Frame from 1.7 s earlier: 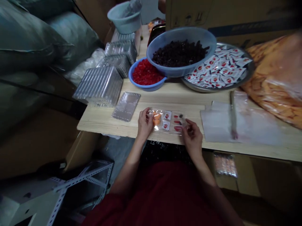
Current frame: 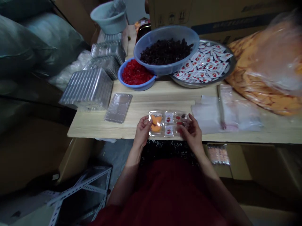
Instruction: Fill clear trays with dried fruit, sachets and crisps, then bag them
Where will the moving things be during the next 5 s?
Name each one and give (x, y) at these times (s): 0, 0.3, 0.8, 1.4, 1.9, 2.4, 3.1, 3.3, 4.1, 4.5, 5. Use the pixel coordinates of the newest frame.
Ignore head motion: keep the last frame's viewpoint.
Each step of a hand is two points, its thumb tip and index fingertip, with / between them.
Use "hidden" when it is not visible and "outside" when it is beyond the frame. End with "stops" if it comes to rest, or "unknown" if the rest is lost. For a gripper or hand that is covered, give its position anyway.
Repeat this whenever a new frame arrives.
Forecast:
filled clear snack tray: (168, 124) (172, 125) (172, 129) (160, 122) (160, 121) (175, 116) (187, 125) (184, 127) (189, 128) (191, 127) (184, 121)
clear plastic bag: (206, 118) (206, 118) (206, 118) (207, 113) (207, 114) (208, 114) (209, 113) (208, 113) (208, 114) (209, 114) (208, 117)
left hand: (153, 121)/(151, 118) (158, 124)/(159, 120) (163, 132)/(163, 126) (155, 127)/(155, 121) (155, 126)/(154, 120) (169, 120)/(168, 115) (185, 132)/(182, 129) (184, 133)/(181, 130) (185, 132)/(182, 131) (189, 131)/(185, 129) (179, 130)/(174, 125)
right hand: (182, 126)/(188, 115) (186, 124)/(186, 116) (190, 125)/(189, 123) (199, 121)/(200, 124) (201, 123)/(200, 124) (204, 123)/(205, 126) (207, 123)/(206, 125) (207, 123)/(207, 123) (205, 112)/(205, 113) (204, 114)/(201, 113) (208, 113)/(207, 112)

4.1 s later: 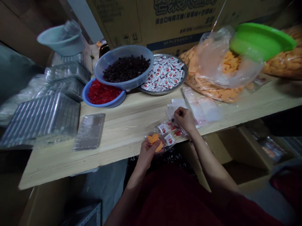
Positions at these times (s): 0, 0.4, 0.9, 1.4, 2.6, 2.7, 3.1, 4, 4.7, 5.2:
filled clear snack tray: (165, 135) (166, 134) (158, 129) (153, 131) (159, 132) (160, 133) (163, 138) (167, 135) (175, 128) (184, 125)
clear plastic bag: (179, 116) (179, 116) (180, 119) (178, 118) (179, 117) (179, 117) (179, 118) (179, 116) (181, 119) (186, 124)
left hand: (162, 140)/(160, 138) (164, 138)/(162, 136) (155, 140)/(152, 135) (151, 140)/(148, 136) (158, 142)/(154, 137) (160, 143)/(155, 138) (163, 145)/(162, 142) (163, 139)/(162, 139) (170, 132)/(168, 129) (167, 126)/(173, 132)
right hand: (176, 114)/(176, 116) (175, 117)/(173, 116) (178, 115)/(177, 114) (175, 131)/(178, 126) (181, 122)/(181, 124) (182, 122)/(181, 123) (178, 124)/(178, 121) (172, 119)/(173, 122) (182, 131)/(181, 133) (172, 141)/(170, 141)

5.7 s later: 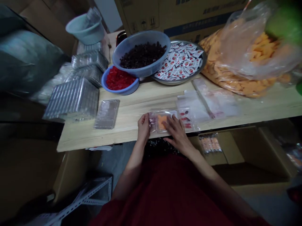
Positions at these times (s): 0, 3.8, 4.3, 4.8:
clear compartment tray: hidden (63, 102) (64, 105) (26, 131)
left hand: (149, 114)/(152, 116) (61, 114)/(63, 117) (64, 116)/(65, 118) (41, 132)/(46, 135)

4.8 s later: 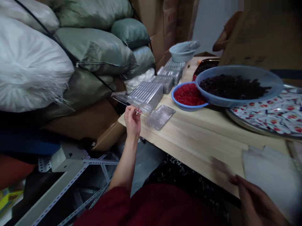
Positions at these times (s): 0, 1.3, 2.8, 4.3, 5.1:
clear compartment tray: (131, 104) (201, 146) stops
red dried fruit piece: hidden hidden (224, 73) (217, 146) (217, 146)
dark dried fruit piece: hidden hidden (227, 73) (222, 146) (222, 146)
left hand: (135, 109)/(134, 112) (190, 104)/(189, 99) (231, 80)/(228, 79) (191, 99)/(188, 97) (227, 92)/(228, 90)
right hand: (239, 186)/(241, 178) (205, 163)/(211, 152) (218, 169)/(222, 161) (212, 167)/(216, 161) (221, 171)/(224, 166)

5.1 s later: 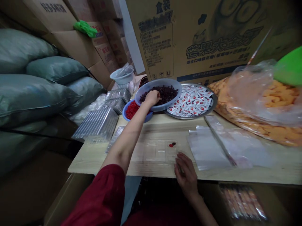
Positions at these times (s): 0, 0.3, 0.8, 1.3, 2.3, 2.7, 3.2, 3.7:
dark dried fruit piece: (160, 98) (161, 93) (174, 151) (174, 150) (174, 150) (174, 150) (174, 150) hidden
red dried fruit piece: hidden hidden hidden hidden hidden (136, 112) (134, 111) (173, 155)
left hand: (160, 99)/(159, 97) (159, 93)/(157, 93) (175, 152)/(176, 151) (154, 130)/(155, 128) (138, 112)/(137, 112) (137, 113)/(136, 113) (135, 111)/(135, 112) (174, 156)/(174, 155)

